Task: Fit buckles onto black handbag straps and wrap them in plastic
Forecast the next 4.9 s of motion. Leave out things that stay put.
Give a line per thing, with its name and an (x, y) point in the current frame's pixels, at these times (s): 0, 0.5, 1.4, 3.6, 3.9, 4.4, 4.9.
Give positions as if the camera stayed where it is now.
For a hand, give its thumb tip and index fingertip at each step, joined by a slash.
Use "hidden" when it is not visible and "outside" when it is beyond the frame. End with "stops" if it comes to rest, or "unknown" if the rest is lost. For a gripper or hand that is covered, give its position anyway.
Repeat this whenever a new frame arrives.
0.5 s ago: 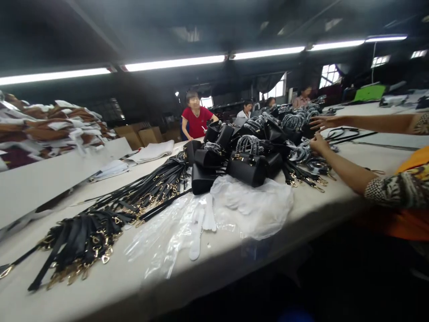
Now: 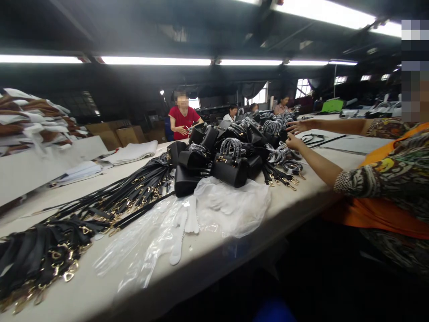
black strap with gold buckle: hidden outside outside hidden hidden hidden (233, 321)
right hand: (257, 287)/(255, 286) outside outside unknown

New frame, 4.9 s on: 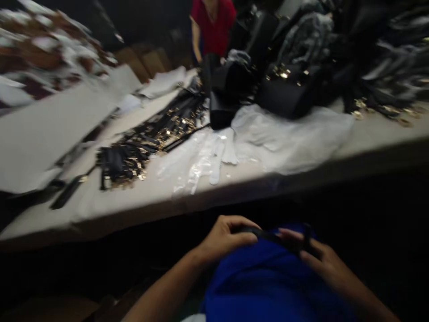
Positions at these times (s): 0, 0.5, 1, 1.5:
black strap with gold buckle: (271, 236) (264, 239) (261, 245) (265, 255)
left hand: (258, 242)/(258, 233) (240, 231)/(240, 226) (239, 236)/(238, 231) (255, 255)/(261, 250)

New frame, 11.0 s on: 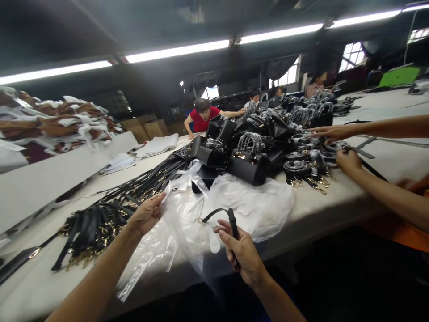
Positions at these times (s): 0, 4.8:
black strap with gold buckle: (232, 224) (292, 279)
right hand: (218, 229)/(218, 221) (273, 262)/(274, 273)

